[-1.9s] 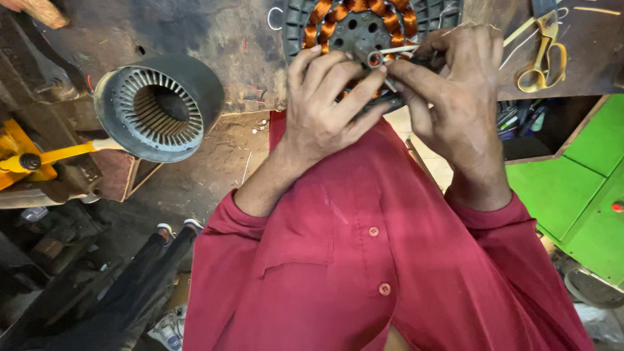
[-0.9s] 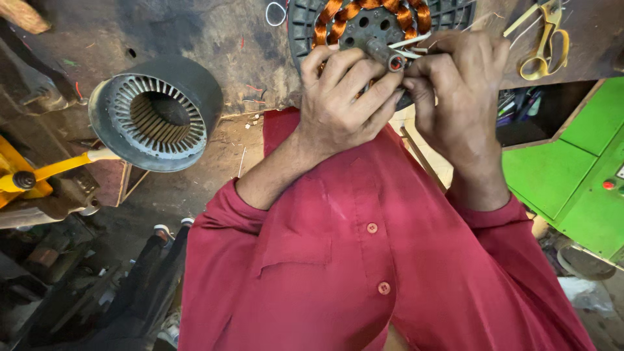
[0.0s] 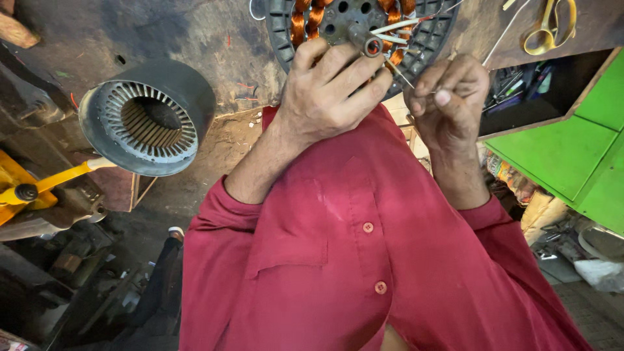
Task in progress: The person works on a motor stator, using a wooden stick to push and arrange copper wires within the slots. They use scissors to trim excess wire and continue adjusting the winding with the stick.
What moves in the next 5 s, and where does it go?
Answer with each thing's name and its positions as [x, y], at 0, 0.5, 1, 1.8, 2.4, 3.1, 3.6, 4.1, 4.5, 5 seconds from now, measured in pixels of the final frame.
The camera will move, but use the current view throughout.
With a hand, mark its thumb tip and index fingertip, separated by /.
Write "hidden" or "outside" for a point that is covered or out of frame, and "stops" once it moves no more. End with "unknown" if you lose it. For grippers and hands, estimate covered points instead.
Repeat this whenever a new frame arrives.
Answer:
copper-wound fan stator: [353, 21] [355, 21] [355, 23] [355, 25] [358, 26] [359, 23] [355, 32] [357, 34] [356, 31] [357, 25]
thin lead wire with white sleeve: [401, 76] [395, 72] [395, 74] [402, 82] [407, 82] [405, 92] [406, 88] [408, 84] stops
left hand: [370, 81]/[380, 73] [376, 82]/[388, 72] [377, 86]/[391, 74] [380, 88]/[392, 71] [389, 86]/[403, 66] [386, 85]/[404, 67] [378, 87]/[396, 71] [377, 92]/[400, 76] [379, 92]/[399, 76] [375, 95]/[400, 80]
right hand: [441, 92]/[448, 90] [398, 82]/[408, 79] [411, 85]/[416, 87] [406, 85]/[411, 92] [416, 77]/[430, 82] [407, 90]/[413, 89] [398, 84]/[410, 83] [408, 87]/[412, 80] [412, 80]/[421, 76] [413, 98]/[415, 92]

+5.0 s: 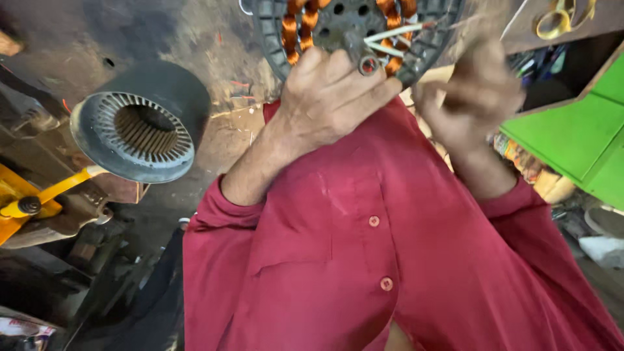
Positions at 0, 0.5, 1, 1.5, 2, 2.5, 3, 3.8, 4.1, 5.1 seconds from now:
copper-wound fan stator: [349, 25] [344, 25] [345, 41] [347, 33] [342, 41] [328, 57] [326, 63] [319, 54] [326, 57] [322, 64]
thin lead wire with white sleeve: [403, 82] [400, 82] [398, 113] [387, 81] [394, 92] [380, 101] [384, 107] [401, 105] [399, 91] [397, 84]
left hand: [371, 98]/[396, 81] [369, 97]/[394, 82] [370, 98]/[391, 86] [370, 102]/[375, 105] [363, 109]/[355, 109] [368, 115]/[369, 104] [370, 119]/[368, 106] [369, 105]/[377, 90] [372, 112]/[384, 91] [380, 109]/[378, 89]
right hand: [412, 96]/[414, 90] [404, 89]/[410, 80] [406, 100]/[414, 100] [391, 84]/[396, 77] [391, 100]/[419, 85] [387, 113]/[393, 88] [407, 95]/[404, 100] [411, 112]/[416, 118] [410, 102]/[414, 106] [413, 74]/[428, 76]

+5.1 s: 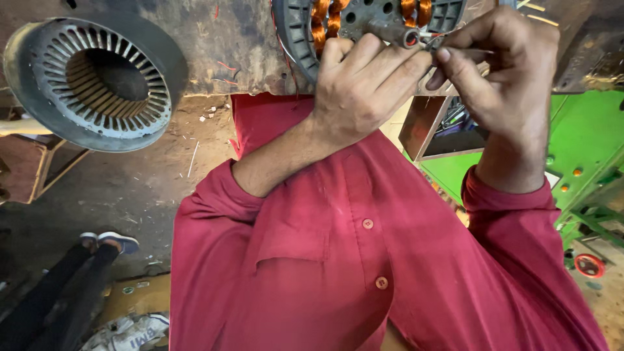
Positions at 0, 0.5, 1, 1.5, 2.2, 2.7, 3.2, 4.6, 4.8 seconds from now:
brass-handled scissors: [507, 3] [507, 3] [507, 3] [507, 3] [507, 3] [507, 3] [507, 3] [551, 20] [544, 12]
copper-wound fan stator: [372, 16] [377, 8] [371, 4] outside outside [370, 0] [374, 3] [387, 12] [392, 4]
thin lead wire with white sleeve: [434, 53] [434, 75] [436, 55] [438, 51] [440, 54] [433, 76] [439, 83] [448, 69] [449, 70]
left hand: [415, 74]/[425, 47] [412, 73]/[430, 48] [414, 72]/[430, 55] [408, 77]/[427, 63] [408, 78]/[429, 69] [415, 79]/[434, 67] [410, 79]/[430, 63] [442, 75]/[446, 68] [444, 68]/[451, 58]
right hand: [445, 49]/[458, 53] [441, 81]/[446, 76] [444, 61]/[458, 58] [454, 59]/[460, 63] [450, 67]/[456, 71] [437, 80]/[441, 74] [439, 81]/[444, 72] [532, 65]/[561, 34] [525, 68]/[554, 41]

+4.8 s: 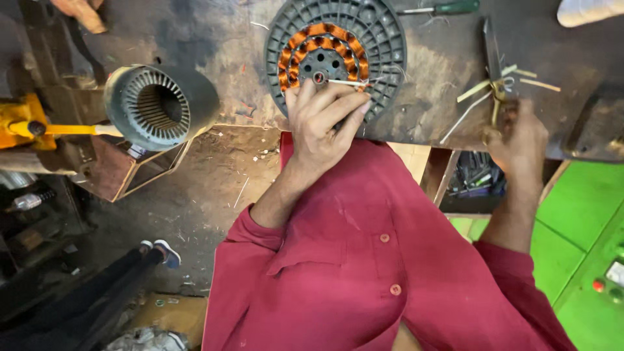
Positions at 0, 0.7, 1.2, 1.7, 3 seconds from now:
brass-handled scissors: [497, 88] [396, 125] [393, 124] [402, 134] [398, 122]
thin lead wire with white sleeve: [367, 107] hidden hidden [357, 110] [347, 104]
left hand: [364, 106]/[364, 99] [364, 116]/[371, 106] [365, 116]/[370, 106] [367, 118]/[363, 74] [367, 117]/[373, 87]
right hand: [490, 130]/[509, 109] [381, 171]/[414, 144] [383, 164]/[414, 149] [395, 176]/[421, 158] [385, 168]/[413, 148]

